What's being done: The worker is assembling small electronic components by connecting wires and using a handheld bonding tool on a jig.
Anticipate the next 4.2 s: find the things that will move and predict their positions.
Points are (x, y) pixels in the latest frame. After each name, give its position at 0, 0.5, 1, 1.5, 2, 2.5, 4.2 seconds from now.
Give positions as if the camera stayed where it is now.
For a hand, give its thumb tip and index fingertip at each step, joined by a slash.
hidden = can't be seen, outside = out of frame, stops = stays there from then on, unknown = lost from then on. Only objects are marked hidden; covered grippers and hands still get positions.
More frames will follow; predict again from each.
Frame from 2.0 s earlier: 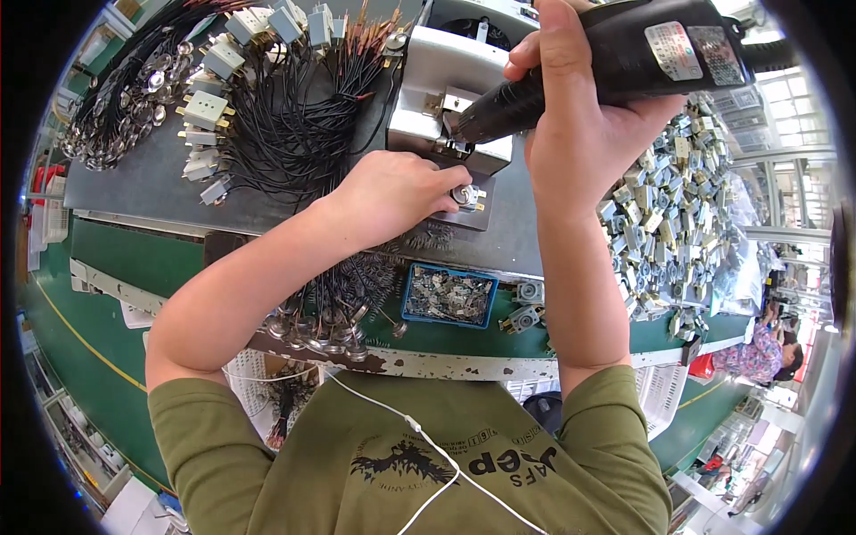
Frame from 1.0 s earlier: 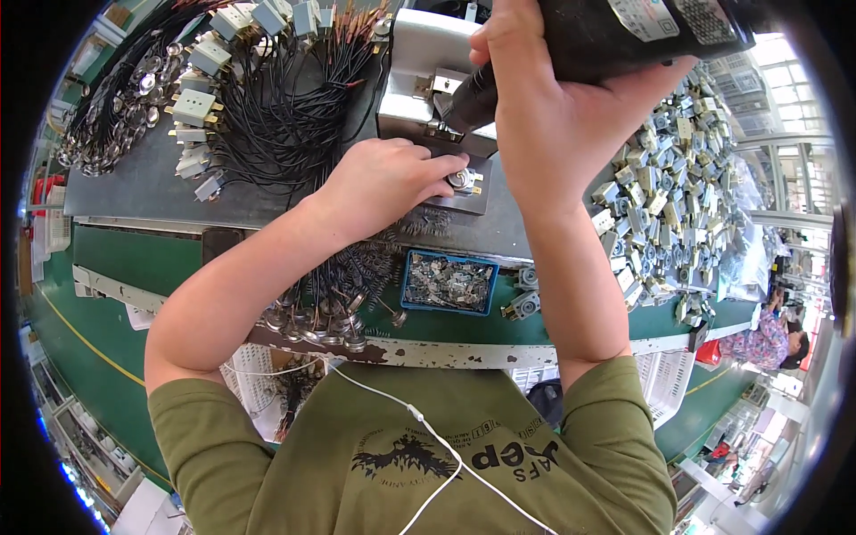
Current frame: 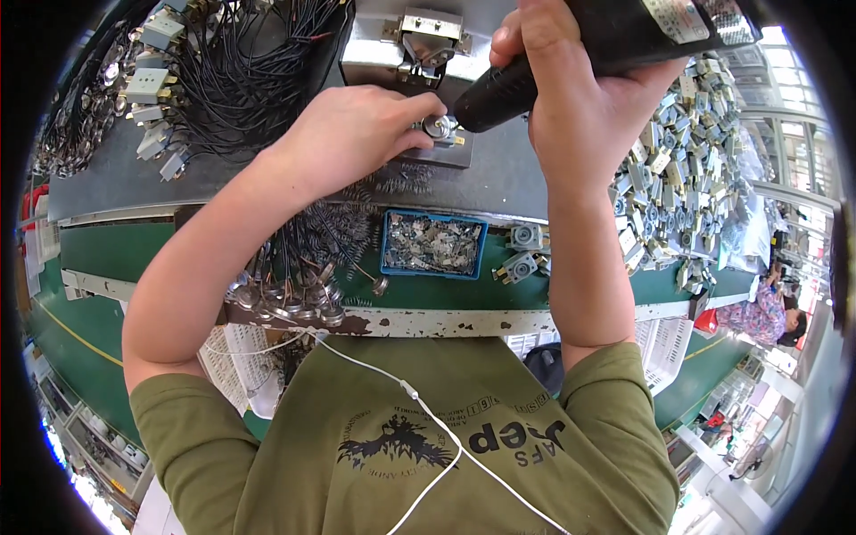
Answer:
black electric screwdriver: (602, 40) (589, 37) (624, 40) (622, 52) (604, 38) (587, 32) (714, 145)
left hand: (426, 142)/(428, 113) (426, 142)/(432, 112) (424, 142)/(439, 110) (428, 143)/(434, 112) (429, 143)/(436, 112) (427, 145)/(436, 113) (467, 154)/(459, 131)
right hand: (496, 1)/outside (474, 7)/outside outside outside (525, 20)/outside outside unknown

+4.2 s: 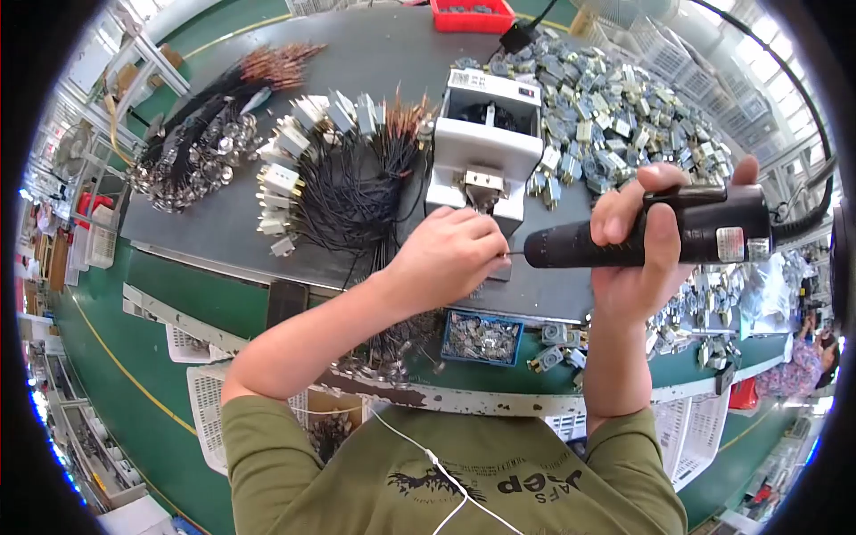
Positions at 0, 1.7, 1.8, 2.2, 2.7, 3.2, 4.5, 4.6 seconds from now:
black electric screwdriver: (655, 234) (600, 177) (600, 177) (600, 177) (588, 180) (574, 161) (540, 149) (568, 164)
black wire with round metal cap: hidden (481, 295) (479, 298) (474, 295) (486, 248) stops
left hand: (504, 268)/(499, 252) (454, 307)/(474, 288) (453, 311)/(472, 294) (454, 309)/(475, 292) (474, 257)/(483, 237) stops
right hand: (671, 213)/(742, 155) (495, 259)/(506, 231) (490, 263)/(497, 239) (503, 234)/(502, 231) (568, 114)/(598, 106) (584, 108)/(582, 94) (488, 107)/(553, 73) (515, 117)/(548, 105)

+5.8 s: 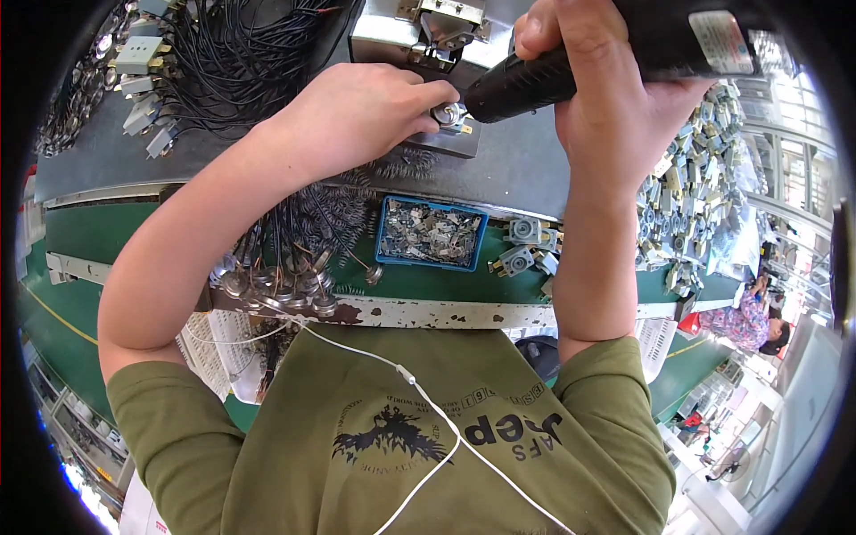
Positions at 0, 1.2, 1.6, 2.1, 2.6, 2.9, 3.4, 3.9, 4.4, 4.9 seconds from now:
black electric screwdriver: (615, 53) (655, 94) (682, 46) outside outside outside outside outside (654, 64) (597, 27)
left hand: (427, 127)/(442, 97) (419, 217)/(424, 209) (418, 245)/(420, 238) (431, 244)/(435, 234) (417, 219)/(435, 210) (418, 209)/(433, 202) (416, 202)/(427, 192) (415, 196)/(425, 188) (423, 129)/(415, 117) (405, 129)/(408, 119)
right hand: (605, 5)/outside outside unknown

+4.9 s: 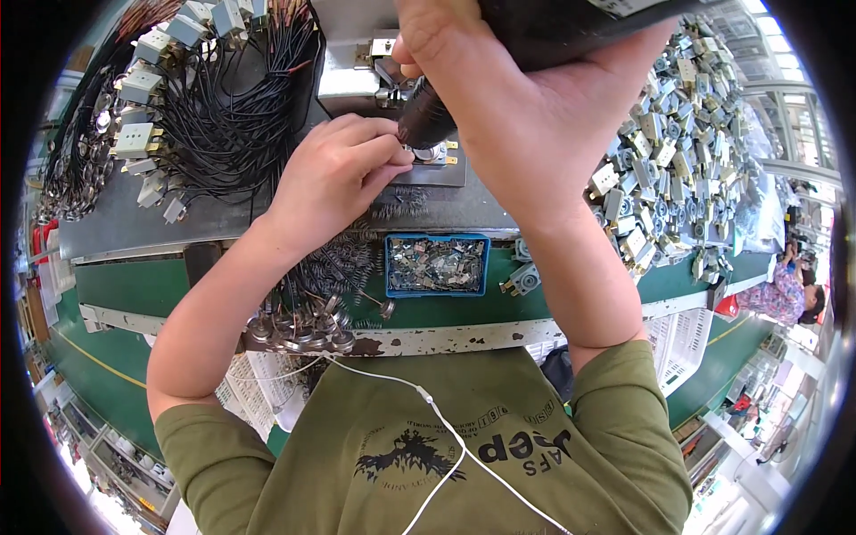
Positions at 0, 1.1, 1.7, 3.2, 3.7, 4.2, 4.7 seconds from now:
black electric screwdriver: (535, 29) (627, 48) (529, 46) stops
gray switch housing with brass terminals: (431, 154) (433, 153) (159, 43) hidden hidden hidden hidden
black wire with round metal cap: (425, 152) (422, 153) (149, 43) hidden hidden hidden hidden
gray switch housing with brass terminals: hidden hidden hidden (546, 133) (431, 141) (425, 148) (425, 148)
black wire with round metal cap: (387, 309) (387, 309) (387, 309) (387, 309) (387, 309) (387, 309) (449, 288)
small coil spring: hidden hidden hidden (314, 136) (282, 133) (283, 140) (287, 144)
left hand: (391, 168)/(391, 158) (411, 169)/(422, 141) (199, 65)/(207, 36) (309, 146)/(309, 125) (283, 145)/(290, 120) (284, 157)/(288, 121) (288, 151)/(288, 126)

